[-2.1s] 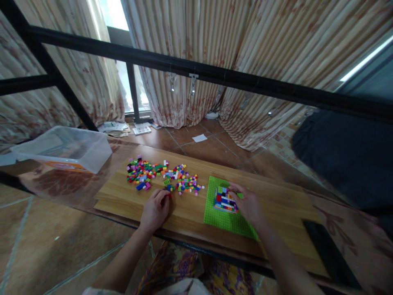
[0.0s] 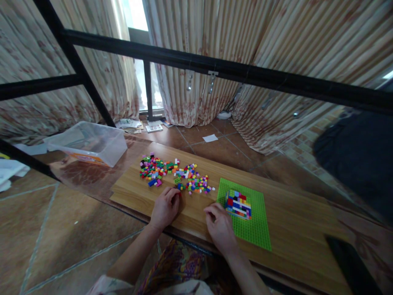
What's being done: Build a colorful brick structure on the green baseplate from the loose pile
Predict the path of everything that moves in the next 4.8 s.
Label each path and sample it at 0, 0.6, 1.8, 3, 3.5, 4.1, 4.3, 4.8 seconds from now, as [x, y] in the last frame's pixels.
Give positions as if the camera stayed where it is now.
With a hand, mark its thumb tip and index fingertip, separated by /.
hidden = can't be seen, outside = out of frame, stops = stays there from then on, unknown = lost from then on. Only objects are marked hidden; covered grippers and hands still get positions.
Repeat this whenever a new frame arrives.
small pink brick: [205, 211] [201, 213] [251, 193] [238, 193] hidden hidden hidden hidden
right hand: [209, 213]/[203, 214] [205, 214]/[199, 216] [252, 195]/[249, 193] [241, 194]/[237, 194] [240, 196]/[235, 192] [231, 216]/[238, 192] [231, 215]/[241, 193] [233, 211]/[248, 194]

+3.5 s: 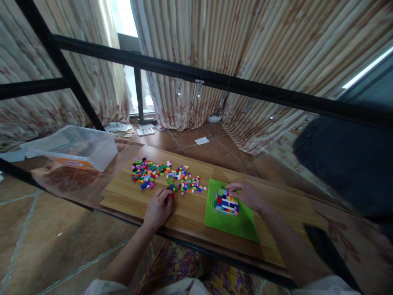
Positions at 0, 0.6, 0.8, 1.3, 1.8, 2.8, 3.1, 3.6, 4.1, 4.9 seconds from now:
right hand: [229, 194]/[225, 190] [222, 213]/[227, 190] [222, 212]/[230, 191] [224, 208]/[236, 191] [225, 209]/[234, 192] [185, 195]/[181, 195] [182, 192]/[180, 191] [187, 200]/[184, 200] [188, 203]/[185, 207] [244, 196]/[242, 196]

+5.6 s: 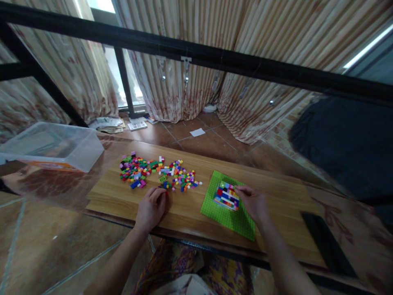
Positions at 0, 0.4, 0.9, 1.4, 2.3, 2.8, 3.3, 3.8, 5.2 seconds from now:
small lime green brick: hidden hidden [247, 200] [199, 212] hidden hidden hidden hidden [248, 195]
small blue brick: [168, 186] [168, 186] [168, 186] [168, 186] [170, 187] [172, 188] [227, 205] [239, 194] hidden
left hand: [165, 194]/[168, 193] [165, 194]/[167, 193] [162, 195]/[168, 193] [160, 197]/[167, 189] [158, 196]/[161, 184] [159, 196]/[162, 187] [160, 195]/[164, 190] stops
right hand: [235, 189]/[233, 189] [235, 189]/[233, 190] [238, 192]/[238, 187] [191, 205]/[186, 202] [167, 189]/[159, 188] [173, 190]/[169, 186] [230, 209]/[229, 201] [240, 196]/[238, 191] [238, 189]/[238, 186]

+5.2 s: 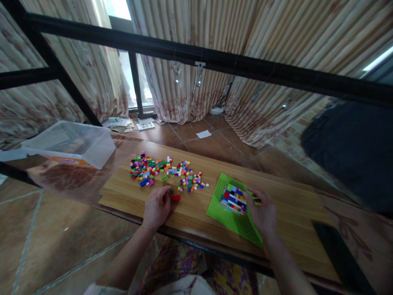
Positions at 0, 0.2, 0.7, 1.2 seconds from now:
right hand: [245, 193]/[245, 190] [248, 189]/[245, 187] [240, 189]/[236, 189] [240, 189]/[237, 190]

